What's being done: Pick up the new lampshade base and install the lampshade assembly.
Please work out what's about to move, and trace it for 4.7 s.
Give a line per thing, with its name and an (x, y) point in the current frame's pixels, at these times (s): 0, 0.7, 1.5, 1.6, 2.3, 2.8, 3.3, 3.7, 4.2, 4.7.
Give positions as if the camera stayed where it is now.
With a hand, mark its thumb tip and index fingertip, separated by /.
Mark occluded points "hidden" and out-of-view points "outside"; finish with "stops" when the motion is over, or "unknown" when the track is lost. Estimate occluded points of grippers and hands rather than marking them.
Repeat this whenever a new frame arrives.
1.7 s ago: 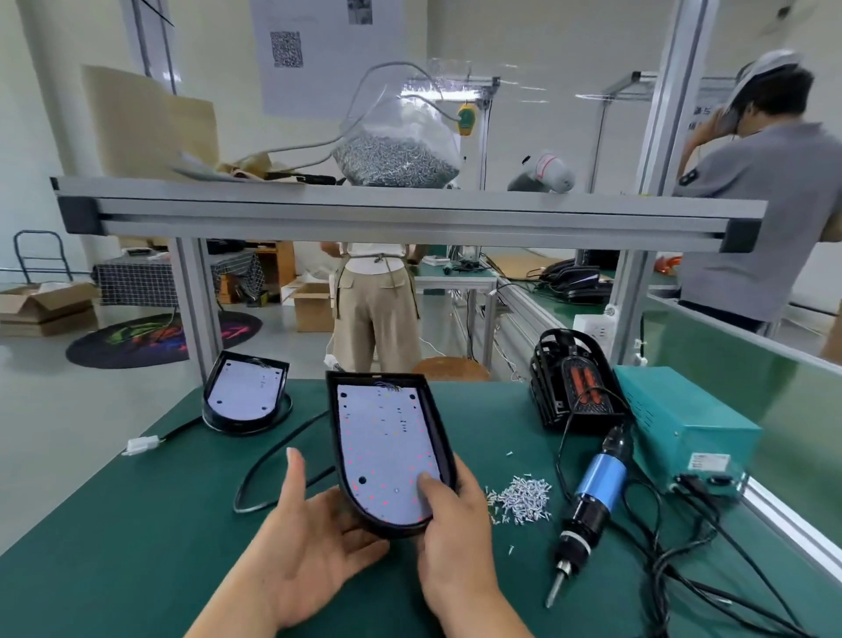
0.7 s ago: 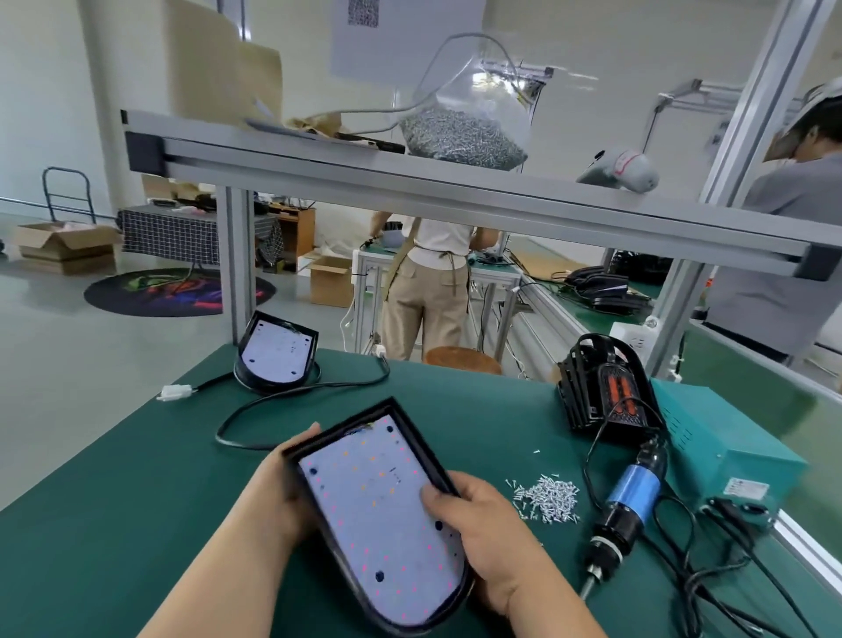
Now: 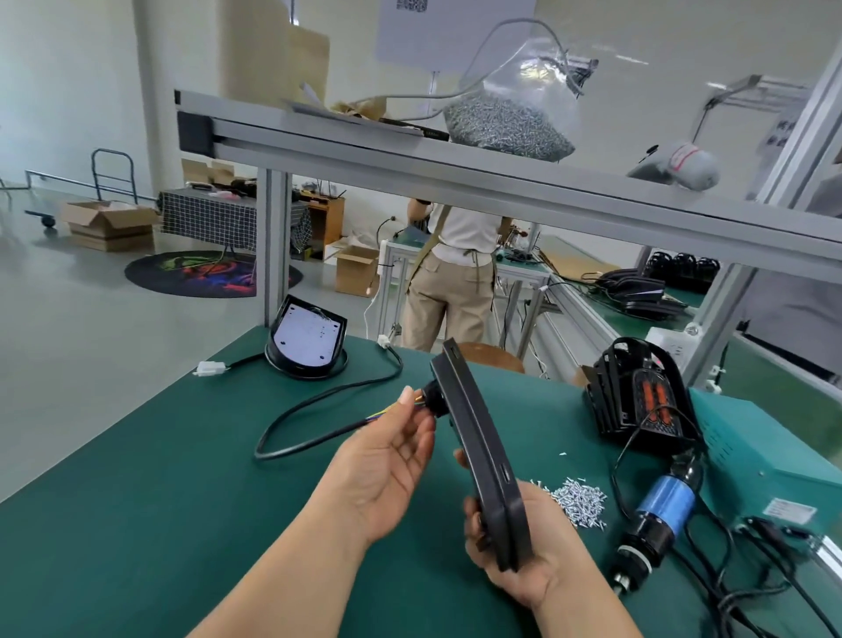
black lampshade base with white LED board and cable: (480, 454) (479, 454) (436, 461) (434, 464) (453, 461) (457, 466) (457, 471) (455, 470) (456, 471) (449, 463)
black insert frame with two red reflectors: (655, 399) (655, 399) (655, 399) (655, 399) (655, 399) (646, 374) (658, 347) (517, 361) (458, 457) (450, 452)
left hand: (418, 395)/(428, 403) (425, 393)/(434, 387) (430, 414)/(432, 423) (423, 416)/(426, 423) (431, 443)/(443, 441) (434, 430)/(448, 436) (428, 414)/(457, 437) (417, 404)/(456, 436) (435, 425)/(450, 434) (437, 444)/(442, 428)
right hand: (468, 489)/(450, 467) (469, 471)/(442, 455) (479, 453)/(472, 449) (472, 445)/(478, 479) (506, 415)/(511, 428) (613, 388)/(632, 408) (640, 363)/(647, 380) (554, 408)/(549, 394) (511, 422)/(487, 411) (454, 440)/(455, 446)

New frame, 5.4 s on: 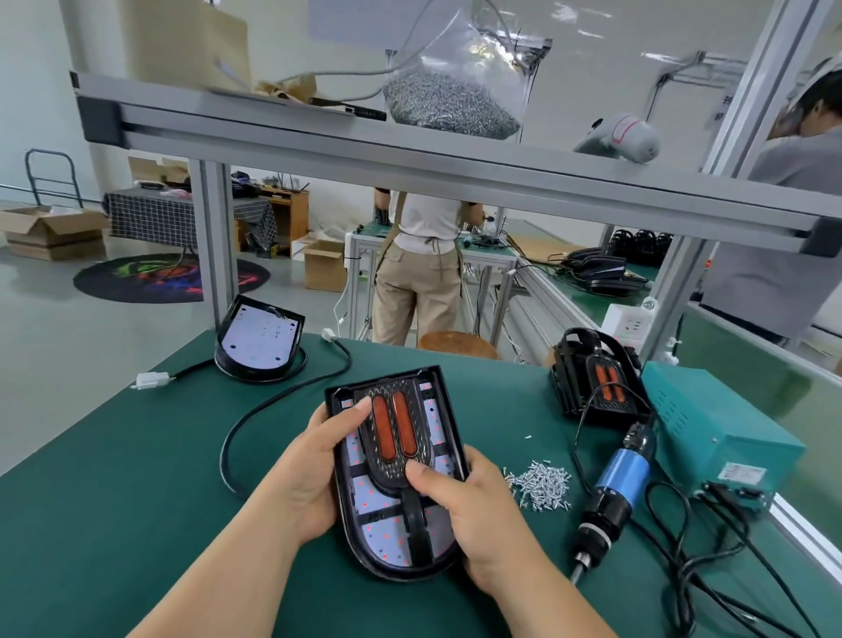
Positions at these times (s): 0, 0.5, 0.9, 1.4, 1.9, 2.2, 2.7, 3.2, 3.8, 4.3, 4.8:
black lampshade base with white LED board and cable: (399, 474) (392, 478) (407, 502) (432, 429) (418, 424) (416, 429) (415, 429) (448, 424) (404, 484) (405, 488) (412, 494)
black insert frame with two red reflectors: (399, 463) (390, 467) (403, 492) (436, 424) (424, 422) (422, 427) (421, 426) (452, 416) (405, 472) (407, 476) (415, 482)
left hand: (372, 403)/(376, 404) (379, 406)/(381, 394) (407, 418)/(409, 400) (385, 401)/(406, 416) (386, 440)/(381, 405) (378, 435)/(380, 406) (388, 430)/(377, 399) (396, 426)/(412, 430) (408, 448)/(417, 450) (398, 470)/(411, 463) (406, 467)/(408, 466)
right hand: (403, 472)/(402, 456) (400, 474)/(394, 457) (437, 394)/(433, 397) (500, 386)/(496, 402) (467, 399)/(447, 408) (447, 426)/(437, 425) (444, 429)/(435, 426) (466, 418)/(444, 410) (418, 444)/(406, 433) (416, 442)/(416, 449) (632, 433)/(661, 494)

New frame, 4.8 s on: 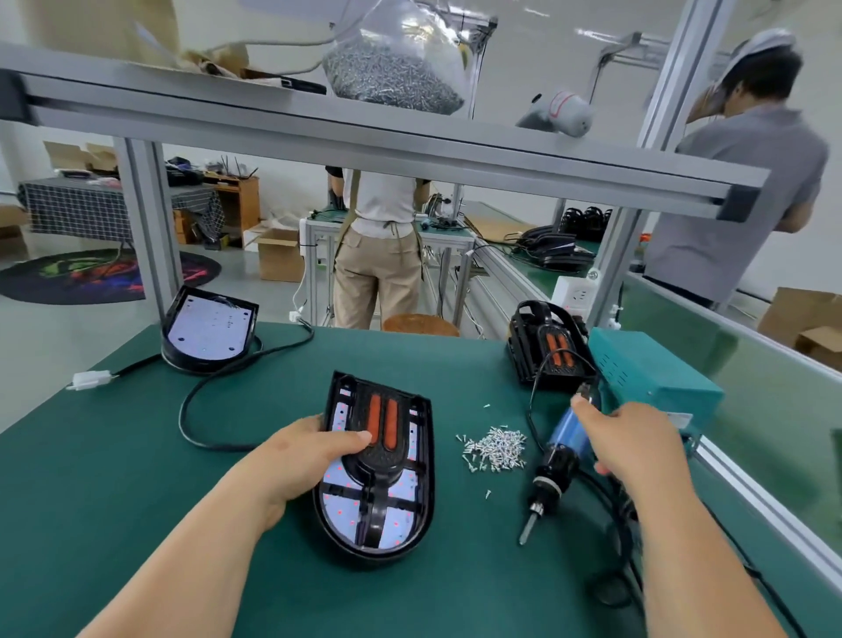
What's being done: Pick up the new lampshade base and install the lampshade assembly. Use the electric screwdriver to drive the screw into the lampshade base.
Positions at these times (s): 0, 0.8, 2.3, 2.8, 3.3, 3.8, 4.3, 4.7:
black lampshade base with white LED board and cable: (375, 466) (392, 511) (437, 538) stops
black insert frame with two red reflectors: (378, 454) (399, 497) (453, 530) stops
blue and black electric screwdriver: (566, 442) (601, 402) (707, 422) (668, 419) (638, 421) stops
left hand: (369, 442)/(372, 441) (400, 480)/(349, 436) (493, 475)/(467, 475) (493, 417)/(501, 429) (445, 402)/(477, 392) (458, 417)/(472, 435) (464, 424)/(475, 448) (466, 424)/(475, 450)
right hand: (578, 392)/(604, 444) (579, 393)/(578, 415) (665, 383)/(648, 392) (662, 388)/(618, 390) (618, 379)/(602, 392) (649, 376)/(629, 392) stops

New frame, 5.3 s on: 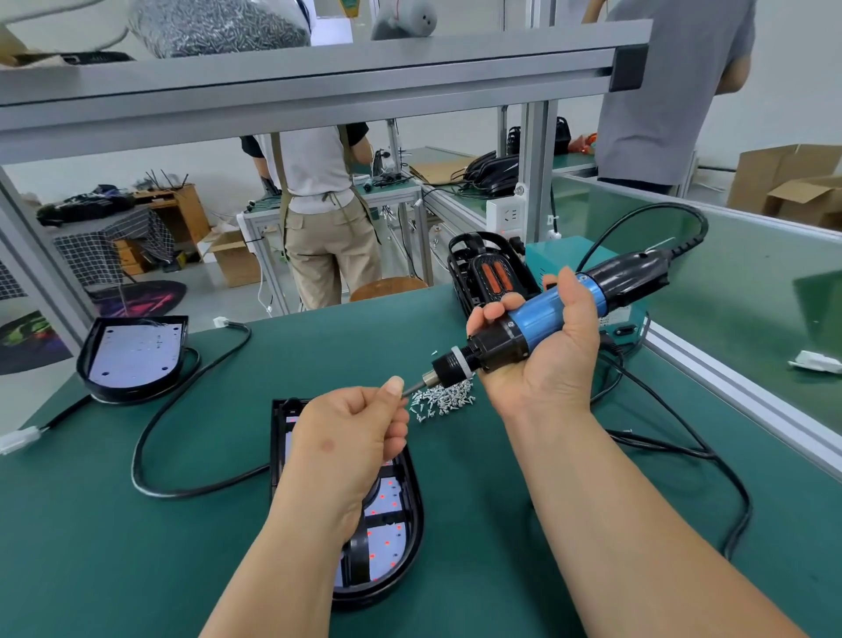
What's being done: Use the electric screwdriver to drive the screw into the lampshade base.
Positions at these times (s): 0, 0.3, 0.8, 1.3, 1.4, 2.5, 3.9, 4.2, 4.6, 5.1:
black lampshade base with white LED board and cable: (363, 505) (363, 505) (360, 501) (361, 500) (362, 499) (368, 491) (371, 490) (366, 492) (341, 470) (357, 483)
black insert frame with two red reflectors: (370, 497) (370, 497) (358, 483) (358, 483) (360, 483) (367, 477) (371, 475) (366, 477) (340, 455) (312, 421)
blue and black electric screwdriver: (545, 316) (545, 327) (525, 323) (516, 318) (510, 312) (497, 313) (499, 314) (523, 318) (558, 353) (566, 357)
small silver screw: (401, 396) (396, 399) (402, 416) (400, 426) (397, 429) (394, 433) hidden hidden hidden hidden
left hand: (395, 373)/(406, 402) (325, 386)/(269, 376) (368, 451)/(353, 426) (373, 449)/(349, 417) (373, 446)/(348, 417) (373, 437)/(347, 420) (371, 436)/(346, 418) (371, 442)/(341, 424) (329, 394)/(276, 384) (384, 388)/(390, 394)
right hand: (553, 266)/(542, 297) (545, 281)/(521, 303) (501, 289)/(514, 295) (483, 288)/(499, 293) (469, 288)/(488, 291) (455, 291)/(479, 285) (459, 292)/(480, 291) (502, 284)/(513, 294) (555, 314)/(548, 331) (566, 318)/(558, 339)

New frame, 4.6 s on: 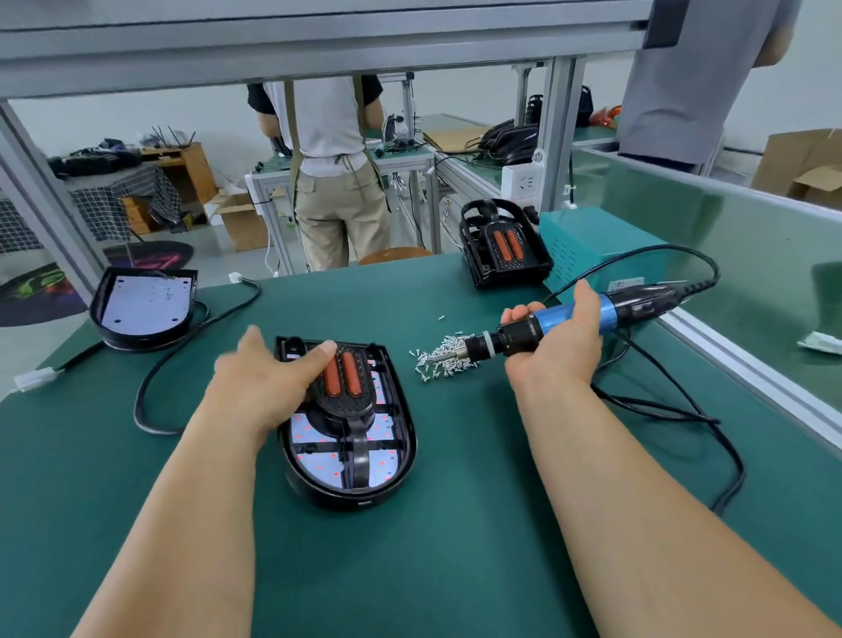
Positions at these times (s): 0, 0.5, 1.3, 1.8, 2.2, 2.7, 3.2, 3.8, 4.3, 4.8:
black lampshade base with white LED board and cable: (346, 421) (363, 431) stops
black insert frame with two red reflectors: (346, 406) (361, 428) stops
left hand: (337, 347)/(284, 336) (390, 346)/(396, 354) (399, 356)/(400, 364) (396, 353)/(400, 362) (398, 350)/(403, 355) (397, 333)/(411, 337) (401, 344)/(411, 330) (407, 345)/(414, 331) (403, 344)/(411, 330) (401, 351)/(415, 339)
right hand: (566, 280)/(558, 298) (577, 285)/(566, 307) (576, 284)/(571, 305) (577, 284)/(573, 307) (578, 284)/(573, 307) (577, 283)/(572, 306) (579, 279)/(553, 299) (572, 274)/(545, 299) (569, 275)/(547, 299) (571, 269)/(553, 292)

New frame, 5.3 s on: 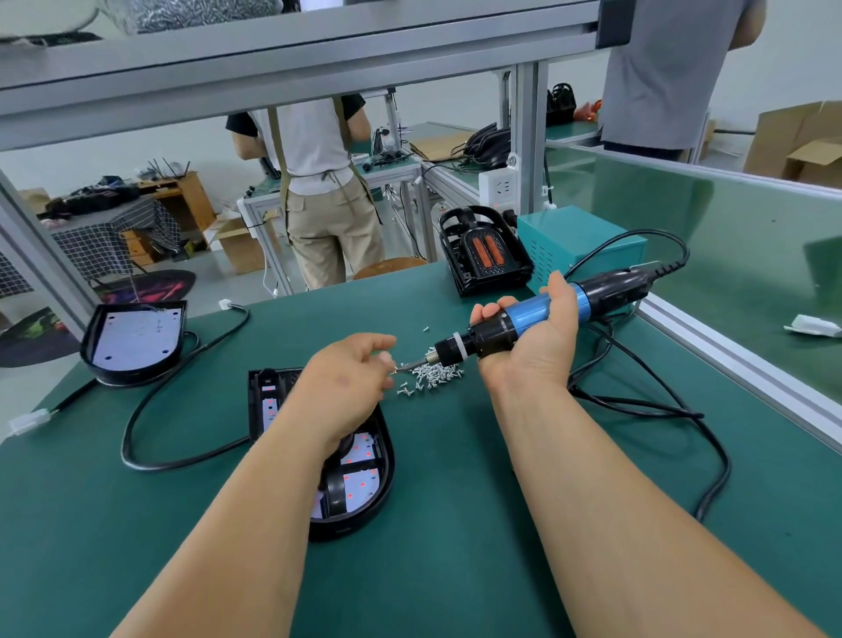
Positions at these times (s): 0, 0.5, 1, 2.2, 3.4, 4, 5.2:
black lampshade base with white LED board and cable: (342, 454) (325, 448) (326, 440) stops
black insert frame with two red reflectors: (342, 447) (325, 431) (328, 424) (319, 424) (319, 423) (321, 423) (327, 423)
blue and black electric screwdriver: (537, 312) (478, 310) (428, 326) (373, 322) (372, 323) (370, 325) (420, 313)
small silver screw: (396, 368) (337, 420) (301, 460) (251, 480) hidden hidden hidden
left hand: (382, 353)/(399, 342) (302, 411)/(314, 414) (306, 417)/(319, 400) (315, 413)/(321, 404) stops
right hand: (538, 271)/(529, 291) (471, 267)/(462, 291) (414, 283)/(408, 308) (315, 308)/(340, 288) (322, 305)/(343, 298) (319, 309)/(345, 303) (388, 278)/(393, 296)

